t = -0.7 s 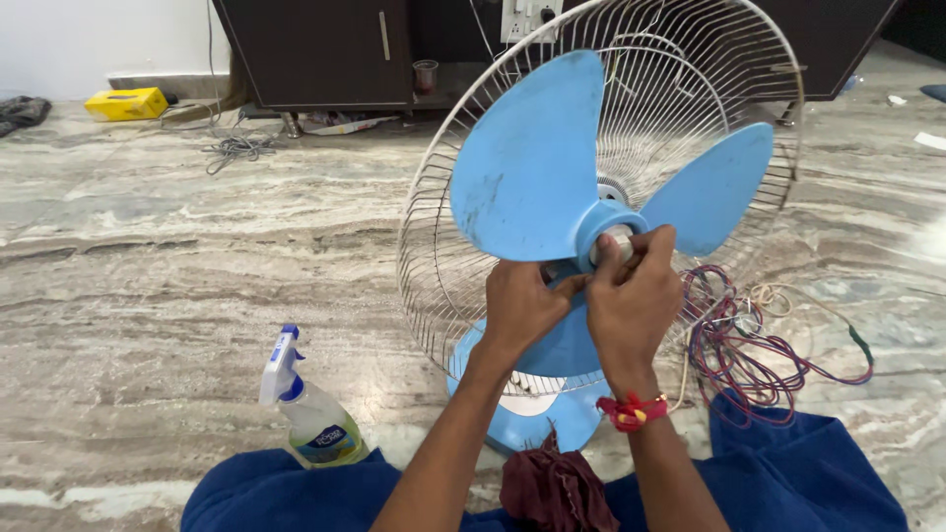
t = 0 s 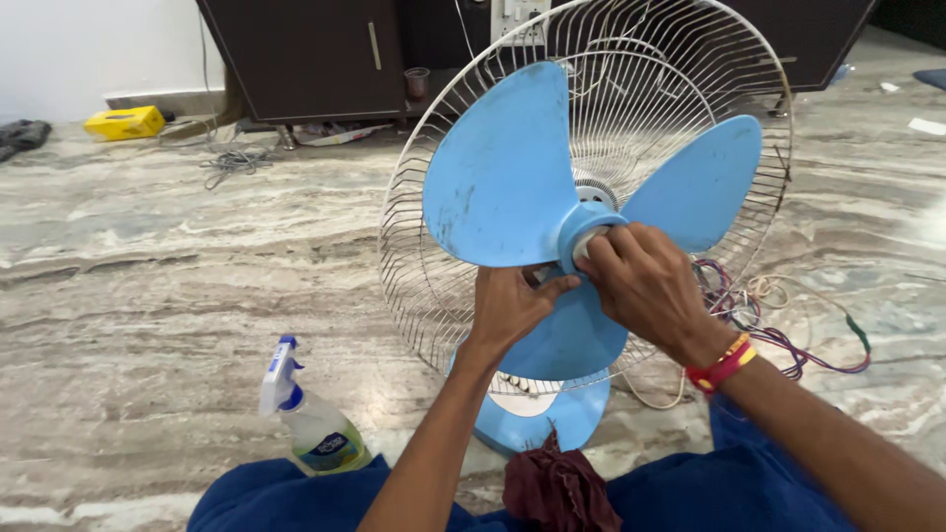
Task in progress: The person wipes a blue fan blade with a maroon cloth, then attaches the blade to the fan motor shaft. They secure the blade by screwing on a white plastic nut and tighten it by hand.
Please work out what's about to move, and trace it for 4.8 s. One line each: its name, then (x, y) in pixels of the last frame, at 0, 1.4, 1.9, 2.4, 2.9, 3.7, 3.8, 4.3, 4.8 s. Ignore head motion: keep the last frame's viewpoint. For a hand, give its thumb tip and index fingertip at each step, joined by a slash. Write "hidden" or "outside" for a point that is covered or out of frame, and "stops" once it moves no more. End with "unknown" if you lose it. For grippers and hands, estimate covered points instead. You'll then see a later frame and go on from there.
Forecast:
maroon cloth: (557, 488) (548, 497) (653, 370) (617, 351) (628, 351) (612, 349) (603, 353) (599, 378) (610, 372)
right hand: (586, 261)/(601, 258) (577, 473)/(578, 460) (703, 273)/(705, 263) (606, 282)/(610, 260) (647, 251)/(662, 237) (622, 255)/(635, 243) (598, 261)/(607, 246) (621, 283)/(628, 270) (608, 272)/(596, 247)

